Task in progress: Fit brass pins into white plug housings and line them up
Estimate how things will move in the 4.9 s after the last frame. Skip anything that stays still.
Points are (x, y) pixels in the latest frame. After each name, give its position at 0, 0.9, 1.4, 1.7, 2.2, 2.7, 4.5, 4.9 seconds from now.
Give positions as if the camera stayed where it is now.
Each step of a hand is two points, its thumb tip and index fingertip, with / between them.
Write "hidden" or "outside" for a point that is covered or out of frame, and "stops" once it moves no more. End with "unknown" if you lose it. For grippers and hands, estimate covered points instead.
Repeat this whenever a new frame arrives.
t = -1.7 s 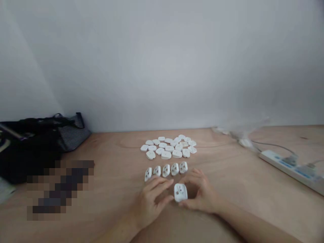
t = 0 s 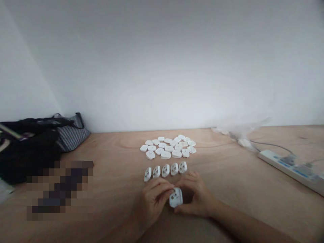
white plug housing: (176, 197) (169, 195) (170, 194) (170, 193) (172, 193) (173, 194) (191, 167) (191, 167)
brass pin: hidden hidden hidden (176, 188) (181, 181) (178, 192) hidden hidden
left hand: (172, 191)/(175, 190) (175, 208)/(175, 184) (171, 206)/(173, 180) (172, 205)/(170, 187) (168, 203)/(171, 185) (171, 202)/(174, 187) (174, 213)/(177, 189) (171, 215)/(177, 190)
right hand: (175, 215)/(175, 191) (174, 209)/(173, 185) (179, 191)/(172, 188) (178, 191)/(175, 189) (184, 182)/(183, 185) (184, 194)/(179, 196) (192, 172)/(192, 159) (185, 208)/(177, 187)

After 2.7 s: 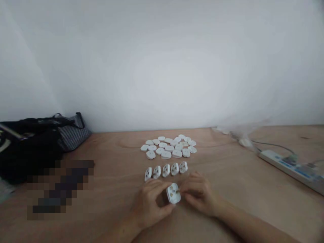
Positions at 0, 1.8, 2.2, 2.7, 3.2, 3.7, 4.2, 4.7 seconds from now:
white plug housing: (174, 194) (191, 167) stops
white plug housing: (148, 174) (148, 174) (148, 174) (148, 174) (149, 174) (155, 178) (173, 182) (175, 179)
left hand: (171, 202)/(174, 186) (174, 213)/(178, 189) (172, 215)/(177, 190) (171, 217)/(177, 192) (151, 177)/(151, 162) (160, 187)/(160, 170) (176, 192)/(175, 175) (178, 191)/(173, 173)
right hand: (185, 194)/(179, 196) (193, 172)/(192, 158) (186, 207)/(178, 187) (185, 212)/(175, 187) (186, 212)/(175, 187) (184, 202)/(177, 189) (185, 186)/(181, 174) (183, 197)/(176, 174)

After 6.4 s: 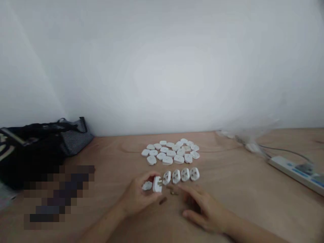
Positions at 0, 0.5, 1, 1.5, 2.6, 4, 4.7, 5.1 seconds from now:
white plug housing: (157, 184) (164, 197) (164, 193) (154, 183) (157, 181) stops
white plug housing: (167, 178) (167, 178) (167, 178) (167, 178) (167, 179) (179, 193) (175, 187) (171, 188)
left hand: (160, 193)/(162, 176) (168, 208)/(166, 197) (166, 202)/(164, 194) (160, 190)/(154, 178) (155, 187)/(161, 176) (162, 204)/(165, 199) (175, 191)/(178, 184) (167, 180)/(168, 181)
right hand: (188, 215)/(179, 186) (187, 216)/(177, 189) (187, 216)/(177, 191) (187, 217)/(177, 192) (165, 184)/(164, 174) (178, 206)/(177, 192) (183, 194)/(184, 194) (178, 196)/(177, 197)

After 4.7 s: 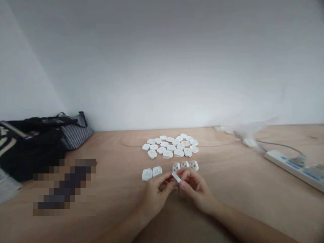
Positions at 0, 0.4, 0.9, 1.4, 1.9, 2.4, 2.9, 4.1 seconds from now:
white plug housing: (176, 178) (172, 179) (167, 169) stops
white plug housing: (176, 167) (176, 167) (176, 169) (189, 182) (185, 185) (186, 181) (188, 172) (178, 167)
white plug housing: (185, 165) (185, 165) (185, 165) (185, 165) (185, 165) (185, 165) (185, 165) (193, 167)
left hand: (176, 181)/(178, 175) (168, 172)/(168, 172) (167, 163)/(167, 164) (155, 173)/(156, 170) (154, 176)/(156, 164) (154, 175)/(155, 165) (162, 187)/(165, 177) (162, 190)/(168, 177)
right hand: (183, 183)/(184, 184) (178, 185)/(177, 186) (175, 176)/(170, 163) (190, 190)/(185, 174) (186, 197)/(185, 183) (187, 190)/(186, 180) (188, 179)/(187, 169) (195, 173)/(193, 164)

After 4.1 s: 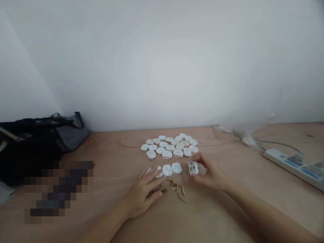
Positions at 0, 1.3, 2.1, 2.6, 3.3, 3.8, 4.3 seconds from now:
white plug housing: hidden hidden (194, 168) (196, 180) (193, 185) (193, 186) (200, 164)
white plug housing: (193, 168) (188, 160) (188, 167) stops
left hand: (161, 193)/(167, 179) (169, 197)/(174, 185) (165, 189)/(167, 174) (165, 189)/(167, 174) (165, 187)/(166, 173) (164, 187)/(166, 173) unknown
right hand: (195, 175)/(193, 165) (188, 166)/(188, 159) (194, 175)/(193, 164) (195, 188)/(196, 178) (193, 176)/(201, 188) (193, 176)/(202, 192) (205, 166)/(202, 169)

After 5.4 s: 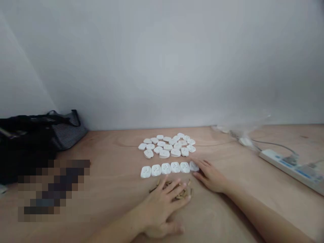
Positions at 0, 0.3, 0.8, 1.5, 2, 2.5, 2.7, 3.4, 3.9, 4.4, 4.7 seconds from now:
white plug housing: (146, 172) (146, 172) (146, 172) (146, 172) (145, 171) (171, 187) (172, 184) (173, 185) stops
pile of brass pins: (179, 191) (181, 188) (176, 186) (167, 186) (164, 186) stops
brass pin: hidden hidden hidden hidden hidden hidden hidden (165, 185) (170, 188) (172, 185) (172, 185)
left hand: (187, 235)/(196, 199) (190, 221)/(195, 189) (167, 226)/(172, 191) (154, 188)/(159, 174) (147, 177)/(147, 163) (174, 201)/(172, 175) (165, 201)/(163, 179) (163, 184)/(162, 190) (169, 185)/(167, 192) (158, 184)/(157, 184) (162, 189)/(166, 183)
right hand: (195, 174)/(190, 160) (195, 173)/(190, 156) (186, 189)/(184, 159) (185, 222)/(172, 188) (178, 199)/(168, 180) (170, 204)/(166, 179) (173, 197)/(170, 178) (174, 199)/(173, 181) stops

